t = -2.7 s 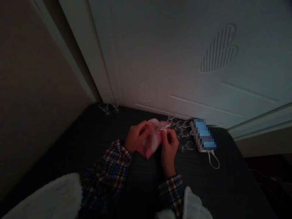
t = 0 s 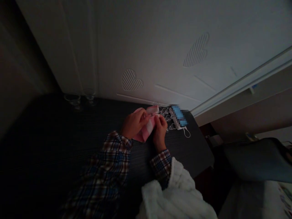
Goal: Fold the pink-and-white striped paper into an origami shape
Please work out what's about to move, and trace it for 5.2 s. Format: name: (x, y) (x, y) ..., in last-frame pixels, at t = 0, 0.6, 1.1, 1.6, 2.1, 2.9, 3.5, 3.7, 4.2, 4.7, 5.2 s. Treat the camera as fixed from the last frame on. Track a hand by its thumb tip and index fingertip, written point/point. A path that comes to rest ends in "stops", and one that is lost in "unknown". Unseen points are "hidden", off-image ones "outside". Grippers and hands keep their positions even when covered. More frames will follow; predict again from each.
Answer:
left hand: (150, 116)/(147, 117) (148, 112)/(148, 113) (153, 117)/(151, 114) (150, 117)/(152, 115) (146, 116)/(150, 114) (147, 113)/(146, 115) (145, 110)/(142, 105) (148, 113)/(147, 107) (144, 111)/(145, 113) (148, 114)/(149, 111) (151, 118)/(151, 112)

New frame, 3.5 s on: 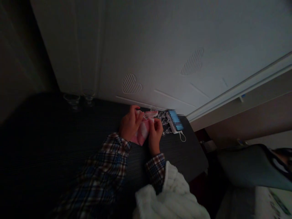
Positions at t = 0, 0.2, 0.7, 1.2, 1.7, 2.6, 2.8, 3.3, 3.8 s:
left hand: (143, 114)/(140, 109) (146, 116)/(145, 111) (142, 115)/(142, 117) (146, 118)/(146, 115) (148, 122)/(149, 116) (142, 114)/(142, 117) (148, 119)/(147, 112) (147, 121)/(150, 117) (143, 115)/(143, 116)
right hand: (153, 121)/(151, 122) (156, 121)/(154, 122) (151, 123)/(152, 122) (157, 121)/(155, 122) (160, 121)/(156, 122) (154, 122)/(153, 121) (157, 121)/(155, 122) (159, 121)/(156, 122) (154, 121)/(152, 121)

